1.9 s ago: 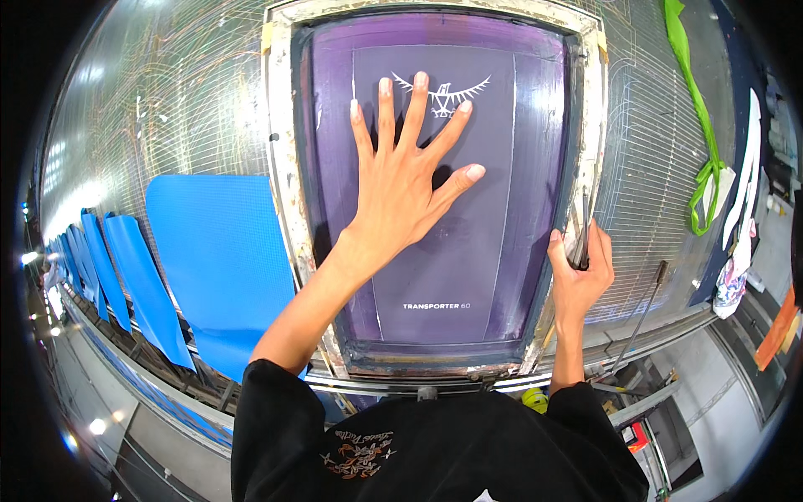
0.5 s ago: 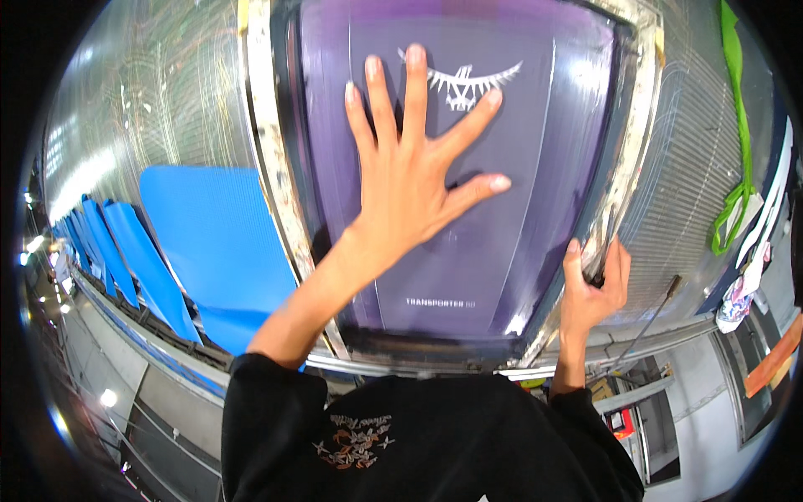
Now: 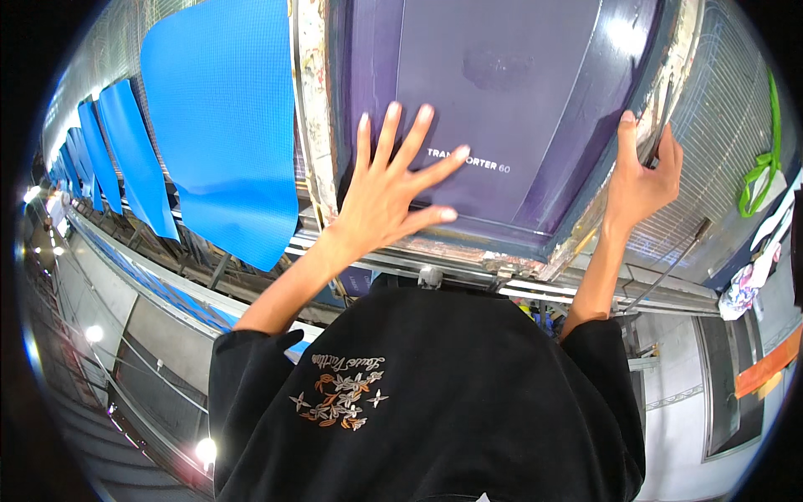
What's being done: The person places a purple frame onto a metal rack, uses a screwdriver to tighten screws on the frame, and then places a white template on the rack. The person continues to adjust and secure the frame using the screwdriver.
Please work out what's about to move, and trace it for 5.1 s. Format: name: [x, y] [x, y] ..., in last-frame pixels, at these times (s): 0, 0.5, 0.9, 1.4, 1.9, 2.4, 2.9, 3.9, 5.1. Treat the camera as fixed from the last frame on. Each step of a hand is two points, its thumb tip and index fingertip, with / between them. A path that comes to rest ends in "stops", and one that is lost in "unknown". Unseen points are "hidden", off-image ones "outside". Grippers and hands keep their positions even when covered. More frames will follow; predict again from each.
purple screen-printing frame: [489, 56] [487, 59] [475, 94] [472, 129] [459, 138] [465, 136] [471, 133] [465, 142] [482, 76]
orange-handled screwdriver: [656, 141] [653, 135] [590, 277] [351, 263] [352, 248] [357, 253] [357, 252] [341, 279] [429, 327]
left hand: [458, 204]/[469, 143] [450, 212]/[461, 160] [421, 193]/[410, 129] [360, 179]/[327, 126] [353, 181]/[324, 124] [355, 179]/[323, 122] [355, 176]/[324, 120] [356, 181]/[329, 127] [351, 153]/[304, 107]
right hand: [626, 117]/[654, 120] [624, 105]/[658, 111] [597, 259]/[605, 231] [347, 259]/[341, 259] [350, 245]/[346, 242] [353, 251]/[351, 246] [352, 250]/[352, 244] [348, 258]/[333, 260] [414, 312]/[419, 306]

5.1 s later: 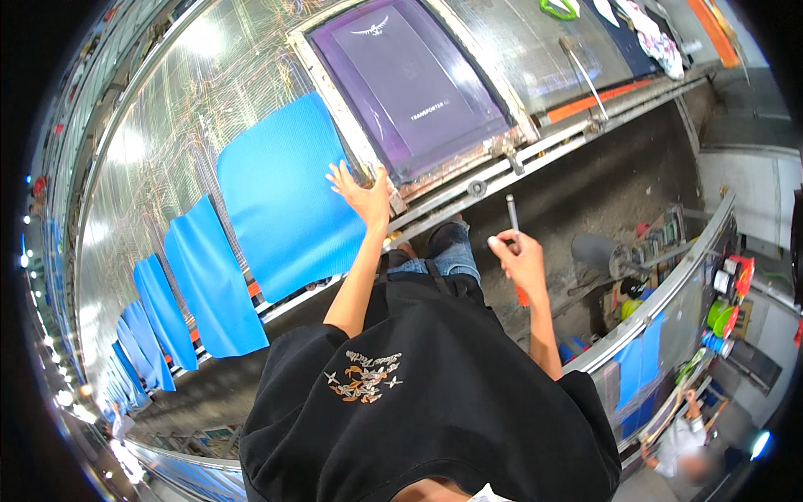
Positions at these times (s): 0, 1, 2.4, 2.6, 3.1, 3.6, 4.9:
purple screen-printing frame: [404, 83] [398, 75] [394, 68] [395, 68] [395, 67] [397, 71] [409, 88]
orange-handled screwdriver: [517, 248] [473, 34] [481, 34] stops
left hand: [380, 167]/[342, 159] [342, 112]/[316, 116] [343, 117]/[315, 117] [343, 118]/[315, 117] [344, 118]/[313, 115] [406, 56]/[379, 40] unknown
right hand: [493, 239]/[497, 242] [451, 40]/[469, 34] [458, 41]/[470, 35] stops

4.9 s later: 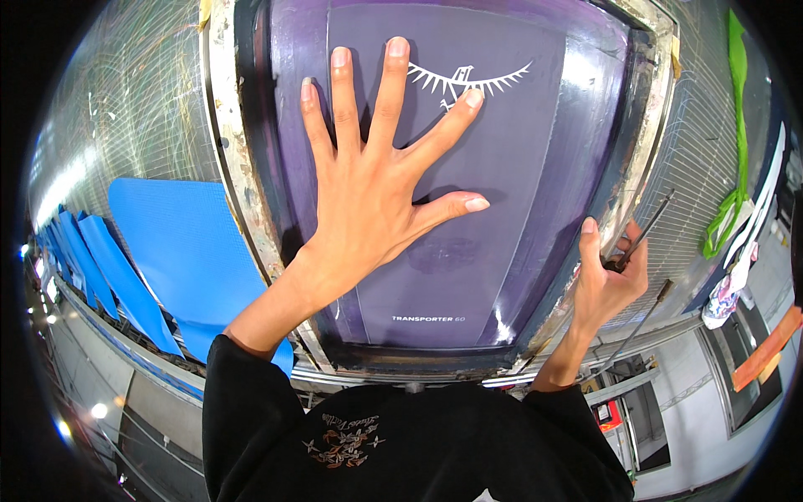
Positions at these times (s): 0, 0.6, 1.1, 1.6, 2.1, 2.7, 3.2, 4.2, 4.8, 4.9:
orange-handled screwdriver: [627, 254] [627, 253] [626, 252] [627, 281] [530, 195] [523, 255] [478, 312] [716, 266] [663, 178] [665, 189]
right hand: [591, 222]/[617, 221] [590, 222]/[617, 219] [588, 221]/[615, 220] [610, 214]/[631, 180] [528, 167]/[526, 108] [467, 242]/[513, 244] [415, 292]/[474, 286] [766, 277]/[725, 223] [619, 150]/[661, 148] [614, 150]/[651, 149]

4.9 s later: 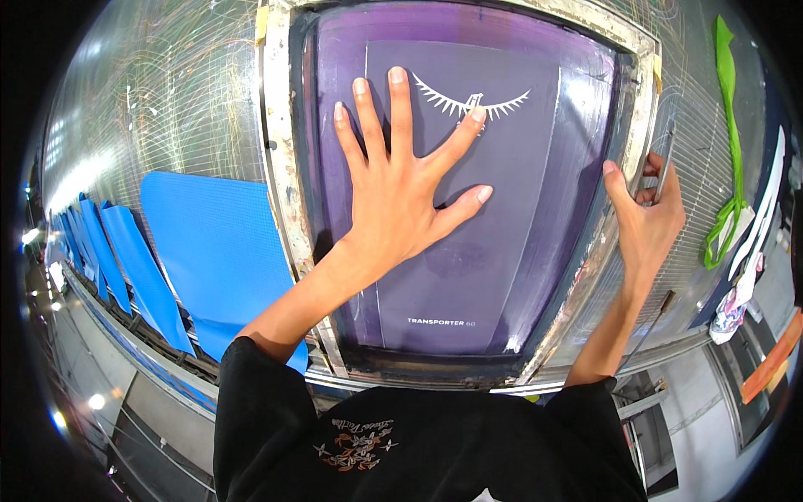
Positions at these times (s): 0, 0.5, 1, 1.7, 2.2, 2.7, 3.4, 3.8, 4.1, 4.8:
purple screen-printing frame: [457, 203] [459, 196] [450, 258] [443, 273] [447, 262] [447, 251] [450, 248] [458, 219] [451, 187] [697, 248]
orange-handled screwdriver: [657, 195] [643, 228] [470, 384] [467, 380] [465, 381] [463, 378] [467, 371] [536, 365] [540, 340] [643, 348]
left hand: [480, 187]/[479, 115] [469, 219]/[442, 128] [432, 326]/[420, 271] unknown
right hand: [608, 162]/[644, 160] [593, 187]/[654, 167] [471, 351]/[468, 327] [463, 345]/[465, 322] [465, 346]/[467, 321] [469, 345]/[469, 320] [467, 343]/[470, 318] [521, 336]/[541, 315] [547, 298]/[554, 289] [673, 311]/[651, 320]

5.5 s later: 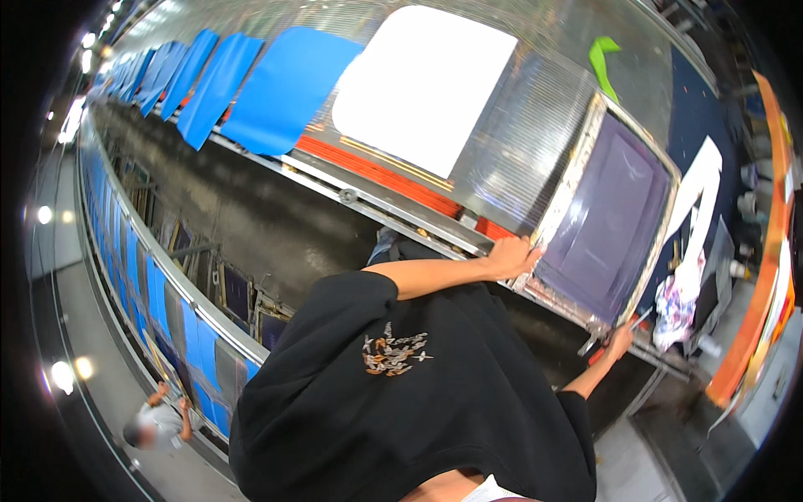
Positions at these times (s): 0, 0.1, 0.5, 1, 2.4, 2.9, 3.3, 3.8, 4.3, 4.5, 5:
orange-handled screwdriver: [617, 339] [621, 340] [592, 272] [537, 167] [525, 164] stops
white paper template: [420, 88] [420, 88] [420, 88] [420, 88] [429, 90] [436, 98] [435, 101] [436, 102] [432, 106] [431, 105] [426, 98]
left hand: [543, 251]/[519, 252] [548, 258]/[522, 256] [498, 234]/[487, 231] [388, 200]/[388, 201] [346, 116]/[349, 122] [345, 129]/[349, 134] [346, 130]/[349, 137] [346, 129]/[348, 136] [342, 130]/[346, 136] [343, 130]/[344, 136] [339, 130]/[331, 136]
right hand: [634, 318]/[614, 330] [637, 320]/[622, 333] [611, 234]/[594, 238] [538, 168]/[555, 146] [479, 181]/[480, 184] [474, 186]/[483, 193] [474, 188]/[482, 193] [474, 187]/[481, 190] [467, 186]/[473, 189] [463, 183]/[468, 187] [456, 180]/[468, 193]

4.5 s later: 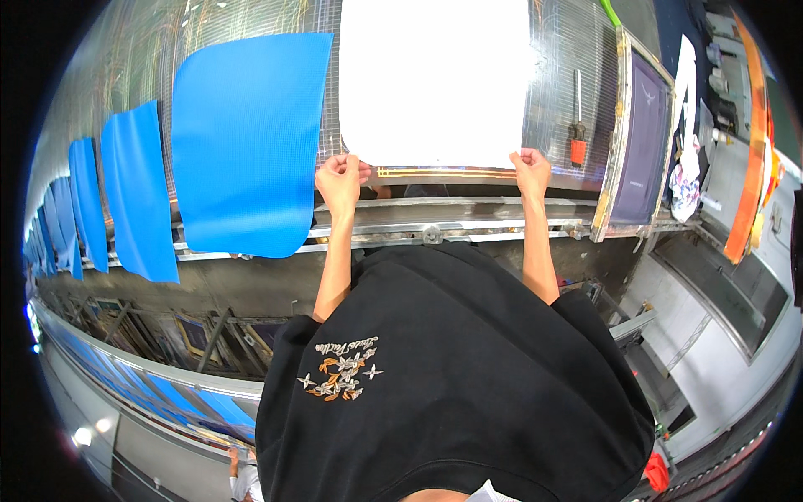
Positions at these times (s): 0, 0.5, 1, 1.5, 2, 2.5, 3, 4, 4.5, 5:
white paper template: [435, 73] [429, 67] [436, 56] [430, 60] [436, 54] [440, 53] [436, 39] [432, 36] [424, 67] [433, 34]
left hand: [354, 153]/[356, 158] [346, 154]/[338, 166] [407, 132]/[404, 102] [394, 139]/[384, 108] [415, 116]/[395, 84] outside outside outside unknown
right hand: [511, 152]/[514, 153] [507, 153]/[523, 161] [405, 136]/[419, 106] [483, 149]/[514, 130] [487, 149]/[516, 130] [492, 161]/[520, 142] [496, 167]/[525, 148] [488, 175]/[519, 157] [485, 180]/[517, 161] [515, 147]/[530, 140]

